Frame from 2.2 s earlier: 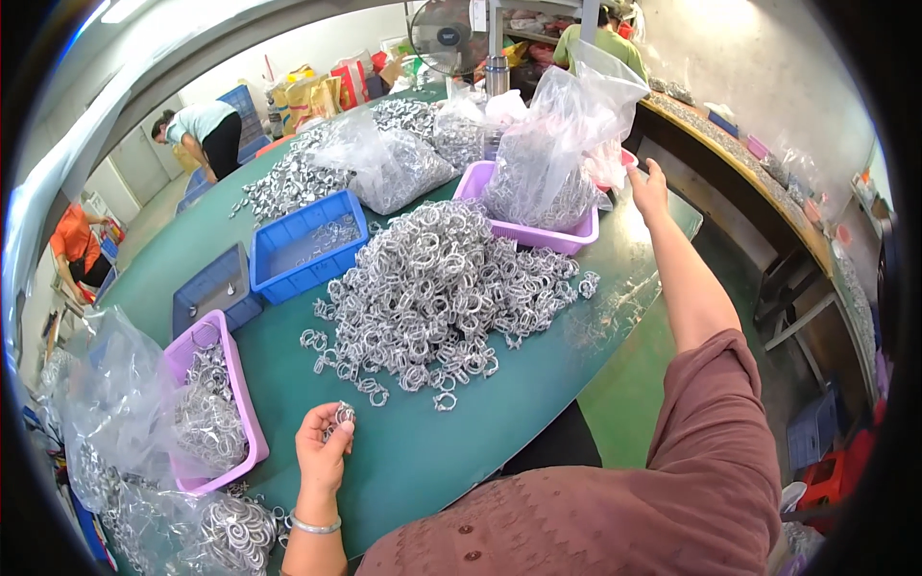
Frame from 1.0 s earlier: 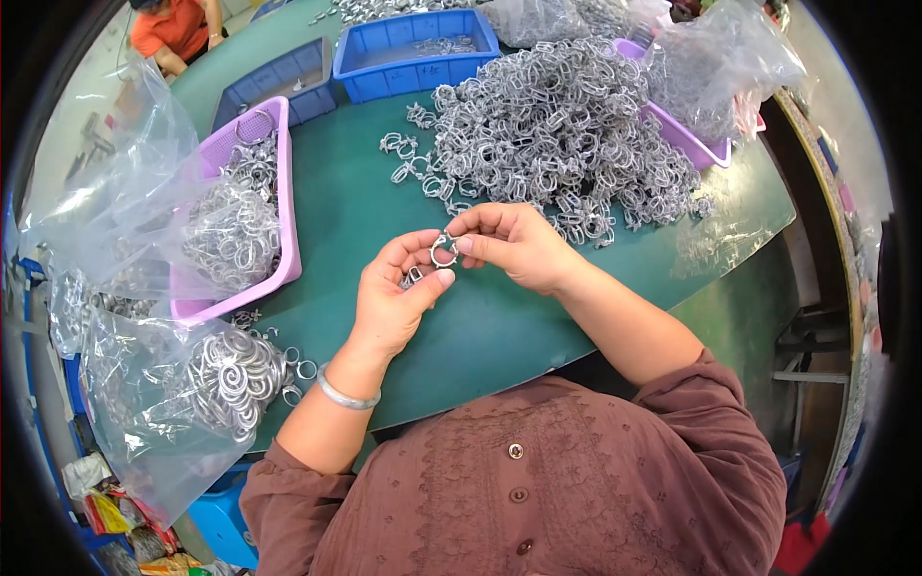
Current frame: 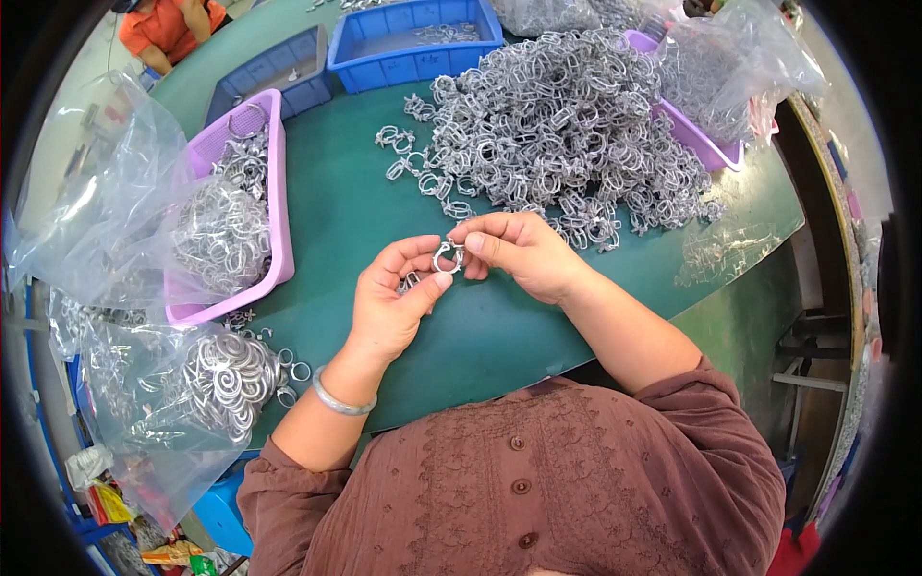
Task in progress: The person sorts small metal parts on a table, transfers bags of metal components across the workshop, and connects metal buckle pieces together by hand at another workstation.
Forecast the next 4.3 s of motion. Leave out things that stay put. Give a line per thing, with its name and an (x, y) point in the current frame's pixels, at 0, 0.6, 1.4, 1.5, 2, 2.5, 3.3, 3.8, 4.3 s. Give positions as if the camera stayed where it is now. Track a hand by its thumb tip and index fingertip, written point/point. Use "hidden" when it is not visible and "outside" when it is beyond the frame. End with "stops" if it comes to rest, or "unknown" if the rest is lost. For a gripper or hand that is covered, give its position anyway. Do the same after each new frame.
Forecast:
bunch of metal ring clamps: (409, 282) (421, 299) (418, 288) (417, 283) (417, 291) (426, 300) stops
silver ring clamp: hidden hidden (465, 231) (465, 231) (446, 235) (449, 255) (449, 254) (447, 259) (440, 261)
left hand: (444, 277)/(437, 242) (419, 254)/(444, 258) (415, 257)/(426, 255) (409, 255)/(422, 251) (415, 251)/(430, 247) (426, 258)/(445, 259) (424, 261)/(446, 248) (427, 263)/(446, 248) (416, 259)/(442, 243)
right hand: (470, 242)/(453, 242) (471, 248)/(454, 236) (479, 237)/(466, 213) (481, 225)/(471, 207) (466, 251)/(463, 240) (466, 269)/(460, 240) (470, 266)/(464, 258) (472, 272)/(469, 263) (472, 273)/(470, 255)

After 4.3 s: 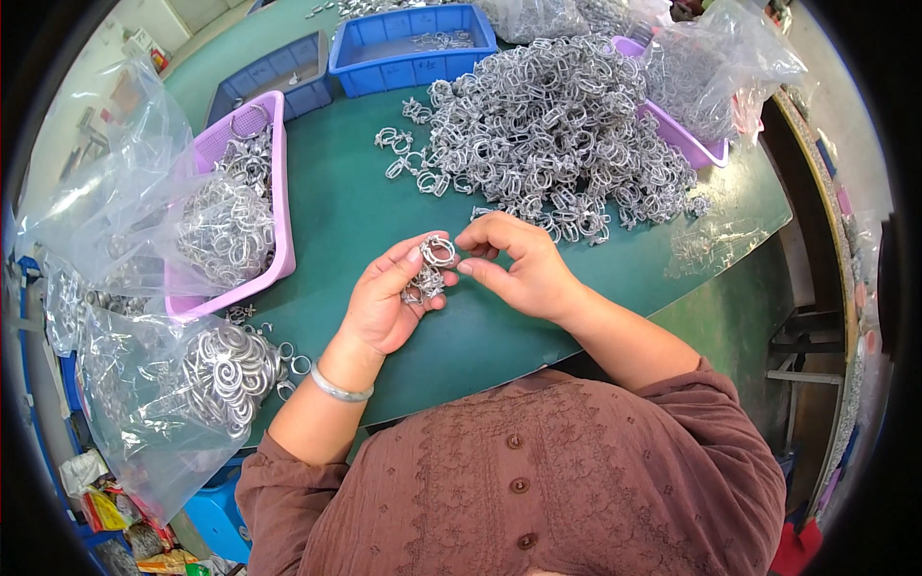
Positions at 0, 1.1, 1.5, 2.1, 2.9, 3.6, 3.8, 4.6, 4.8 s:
silver ring clamp: (480, 215) (480, 215) (480, 215) (479, 219) (454, 242) (451, 259) stops
left hand: (416, 250)/(441, 236) (419, 249)/(445, 240) (412, 245)/(440, 246) (404, 250)/(419, 230) (424, 254)/(441, 255) (440, 263)/(449, 247) (433, 261)/(445, 240) (433, 264)/(447, 231) (432, 265)/(449, 232)
right hand: (470, 263)/(468, 246) (457, 263)/(455, 253) (462, 257)/(452, 254) (498, 238)/(497, 231) (471, 258)/(470, 235) (465, 272)/(459, 243) (468, 268)/(472, 228) (464, 274)/(471, 244) (465, 275)/(472, 247)

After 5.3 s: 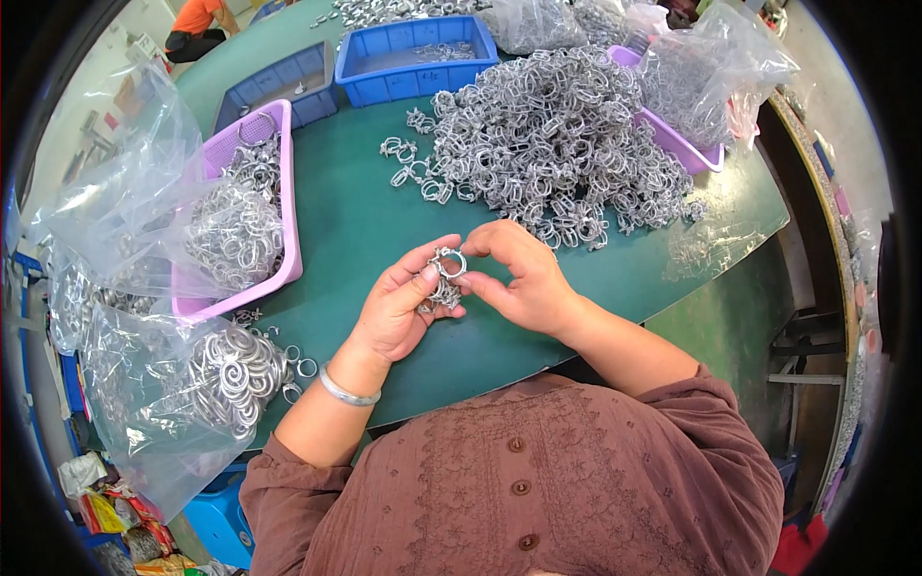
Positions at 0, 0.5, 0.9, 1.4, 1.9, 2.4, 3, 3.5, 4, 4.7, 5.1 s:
bunch of metal ring clamps: (442, 294) (442, 292) (439, 289) (440, 285) (438, 284) (436, 278) (401, 253) (421, 236) (448, 223) (430, 224) (414, 250)
left hand: (433, 266)/(452, 241) (435, 270)/(453, 246) (435, 267)/(449, 242) (440, 270)/(449, 241) (440, 274)/(448, 246) (428, 263)/(442, 245) (348, 218)/(403, 191) (364, 197)/(428, 171) (401, 186)/(455, 165) (407, 190)/(434, 179) (387, 213)/(414, 201)
right hand: (467, 279)/(475, 254) (475, 278)/(476, 254) (477, 274)/(470, 247) (477, 276)/(468, 248) (475, 280)/(466, 252) (478, 280)/(469, 250) (503, 290)/(496, 262) (518, 320)/(512, 295) (519, 324)/(515, 302) (517, 334)/(510, 312) (515, 341)/(508, 318)

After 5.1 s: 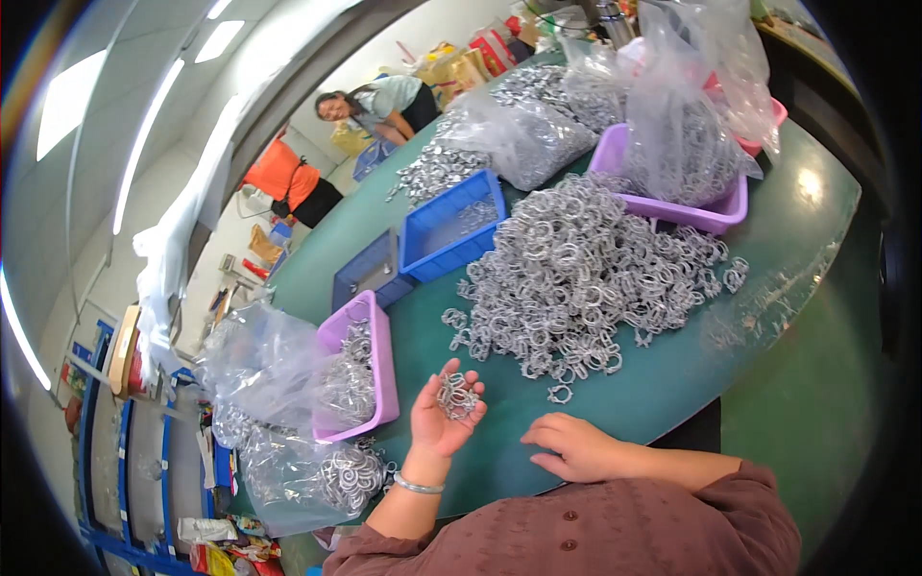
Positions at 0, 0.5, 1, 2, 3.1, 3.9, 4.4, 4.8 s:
bunch of metal ring clamps: (457, 396) (462, 408) (413, 395) (251, 386) hidden hidden hidden hidden
left hand: (432, 374)/(453, 361) (442, 387)/(460, 376) (392, 371)/(411, 365) (266, 377)/(268, 375) (288, 350)/(285, 347) (506, 494)/(473, 463) (825, 268)/(804, 259) (840, 183)/(822, 176)

